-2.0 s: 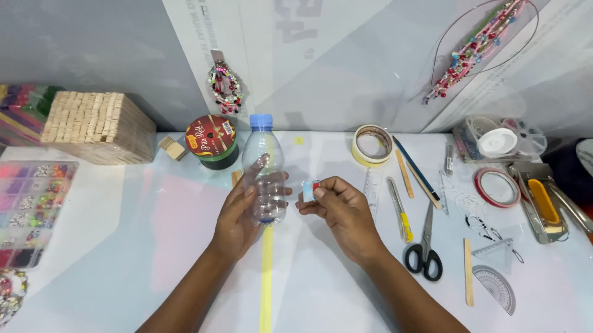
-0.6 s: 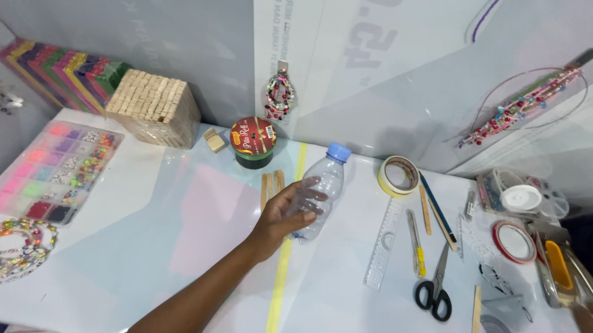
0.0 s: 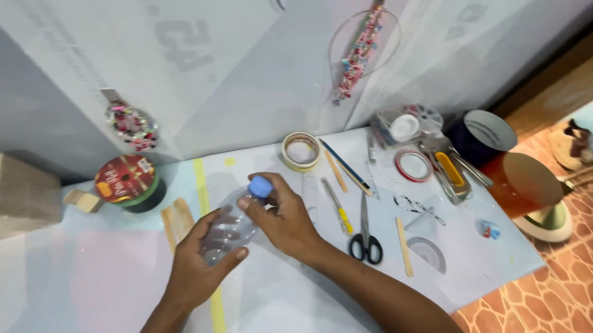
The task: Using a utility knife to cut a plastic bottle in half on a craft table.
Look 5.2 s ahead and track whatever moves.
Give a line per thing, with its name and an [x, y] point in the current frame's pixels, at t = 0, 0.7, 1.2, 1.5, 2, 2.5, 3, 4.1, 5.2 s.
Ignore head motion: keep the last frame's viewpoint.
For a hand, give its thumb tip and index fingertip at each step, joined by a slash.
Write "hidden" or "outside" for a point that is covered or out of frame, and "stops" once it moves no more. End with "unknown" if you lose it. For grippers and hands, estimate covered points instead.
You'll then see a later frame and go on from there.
clear plastic bottle with blue cap: [232, 225] [222, 213] [212, 212] [210, 207] [210, 201] [228, 196] [229, 197] [228, 201] [213, 203]
yellow and clear utility knife: [338, 207] [326, 197] [332, 177] [307, 182] [293, 207] [268, 207] [268, 204] [263, 206] hidden
small blue and red plastic label: [488, 229] [488, 229] [488, 229] [488, 229] [488, 229] [488, 229] [488, 229] [488, 229] [408, 180]
left hand: [244, 250]/[226, 210] [228, 240]/[206, 209] [212, 238]/[197, 214] [214, 236]/[196, 207] [212, 227]/[191, 199] [215, 227]/[216, 203] [220, 224]/[210, 207] [225, 228]/[217, 207] [215, 227]/[211, 204]
right hand: [243, 200]/[250, 180] [328, 209]/[334, 208] [327, 191]/[319, 172] [306, 201]/[296, 183] [287, 227]/[282, 207] [234, 226]/[235, 200] [231, 222]/[241, 200] [241, 224]/[240, 211] [408, 174]/[410, 178]

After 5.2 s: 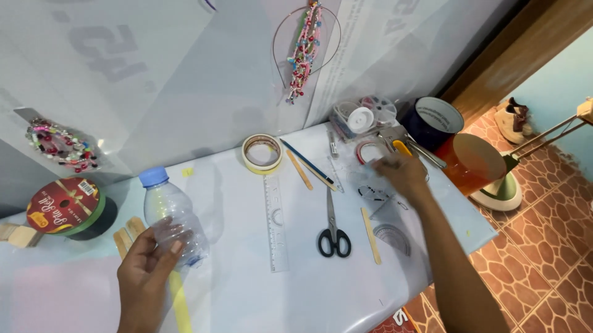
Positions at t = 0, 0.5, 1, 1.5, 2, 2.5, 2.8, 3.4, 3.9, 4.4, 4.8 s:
clear plastic bottle with blue cap: [174, 220] [176, 218] [182, 215] [184, 221] [189, 222] [190, 225] [188, 227] [188, 221] stops
small blue and red plastic label: [372, 169] [483, 157] hidden hidden hidden hidden hidden hidden hidden hidden hidden
left hand: [177, 245]/[172, 221] [185, 245]/[176, 223] [193, 244]/[174, 218] [196, 249]/[171, 225] [198, 255]/[155, 222] [197, 254]/[151, 224] [192, 259]/[148, 223] [196, 252]/[151, 227] [193, 253]/[153, 227] [193, 254]/[154, 225] [192, 253]/[156, 222]
right hand: [373, 163]/[375, 168] [481, 157]/[491, 171] [401, 143]/[411, 131] [204, 241]/[205, 205] [209, 231]/[203, 216] [203, 243]/[192, 205] [200, 244]/[192, 211] [202, 237]/[194, 205] [202, 235]/[201, 210] stops

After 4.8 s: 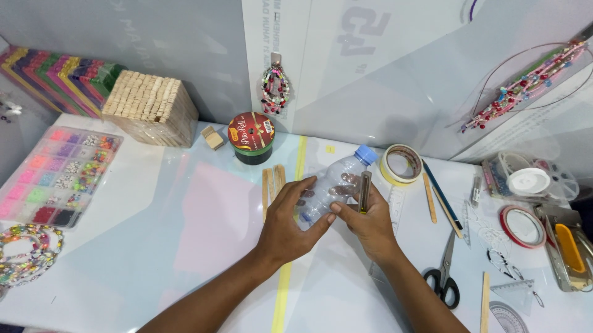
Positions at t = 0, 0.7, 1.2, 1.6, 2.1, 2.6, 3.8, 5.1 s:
clear plastic bottle with blue cap: [334, 188] [326, 183] [321, 179] [323, 180] [329, 182] [332, 196] stops
yellow and clear utility knife: [364, 196] [418, 191] [404, 195] [404, 194] [371, 215] [354, 233] stops
left hand: [332, 216]/[315, 176] [322, 208]/[306, 177] [314, 201]/[303, 176] [314, 202]/[305, 176] [321, 202]/[308, 179] [328, 213]/[317, 184] stops
right hand: [332, 204]/[343, 185] [408, 213]/[410, 176] [403, 215]/[401, 186] [408, 213]/[404, 191] [373, 232]/[373, 225] [356, 253]/[357, 223] stops

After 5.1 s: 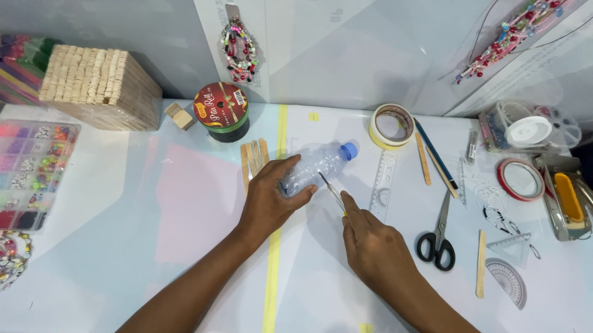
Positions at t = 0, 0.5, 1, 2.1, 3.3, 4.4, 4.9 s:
clear plastic bottle with blue cap: [316, 169] [317, 169] [319, 169] [325, 171] [334, 173] stops
left hand: [313, 189]/[299, 157] [314, 190]/[300, 157] [316, 190]/[300, 157] [314, 191]/[311, 159] [322, 190]/[316, 159] [324, 194]/[318, 163] [323, 196]/[315, 160]
right hand: [345, 225]/[345, 193] [346, 226]/[345, 194] [343, 223]/[341, 191] [353, 210]/[345, 187] [350, 225]/[351, 190] [348, 232]/[351, 196] [348, 232]/[349, 198]

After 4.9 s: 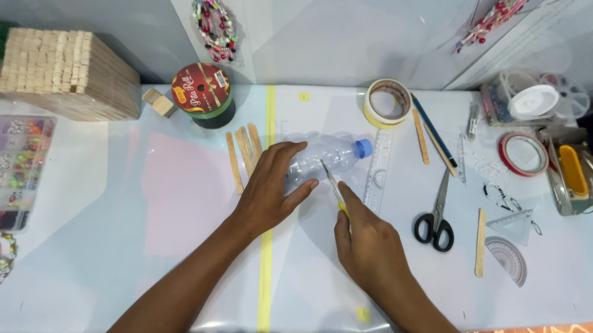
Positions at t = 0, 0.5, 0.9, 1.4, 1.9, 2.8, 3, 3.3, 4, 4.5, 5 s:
clear plastic bottle with blue cap: [323, 161] [330, 157] [314, 150] [297, 170] [293, 165] [294, 165] [288, 164] [285, 166] [283, 169] [293, 170] [302, 169]
yellow and clear utility knife: [338, 197] [344, 215] [345, 187] [342, 193] [339, 197] [339, 189] [343, 211] [327, 226] [331, 227] [349, 231] [362, 230]
left hand: [314, 183]/[304, 145] [314, 195]/[288, 168] [312, 196]/[282, 128] [308, 180]/[291, 128] [280, 149]/[276, 139] [282, 161]/[280, 131] [282, 152]/[270, 137] [282, 148]/[264, 138] [295, 156]/[259, 148] [293, 149]/[295, 127] [299, 197]/[287, 129]
right hand: [342, 218]/[342, 183] [339, 226]/[343, 191] [344, 199]/[334, 167] [361, 208]/[329, 182] [344, 213]/[330, 190] [339, 199]/[334, 177] [340, 206]/[331, 185] [324, 217]/[317, 186] [326, 217]/[314, 189] [331, 211]/[308, 192] [349, 210]/[326, 187]

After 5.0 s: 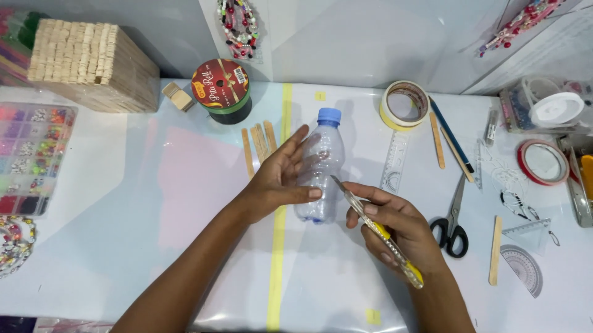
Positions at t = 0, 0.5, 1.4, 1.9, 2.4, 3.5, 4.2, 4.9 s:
clear plastic bottle with blue cap: [321, 167] [325, 166] [335, 162] [338, 167] [340, 168] [343, 172] [344, 175] [346, 177]
yellow and clear utility knife: [379, 231] [372, 246] [371, 245] [371, 249] [372, 250] [374, 259] stops
left hand: [317, 195]/[306, 127] [323, 213]/[319, 134] [326, 202]/[331, 167] [328, 203]/[330, 170] [329, 205]/[331, 172] [329, 209]/[334, 176] [329, 211]/[334, 174] [330, 213]/[334, 179]
right hand: [367, 210]/[343, 187] [361, 224]/[339, 197] [356, 216]/[338, 195] [357, 220]/[339, 198] [358, 220]/[339, 198] [361, 228]/[342, 205] stops

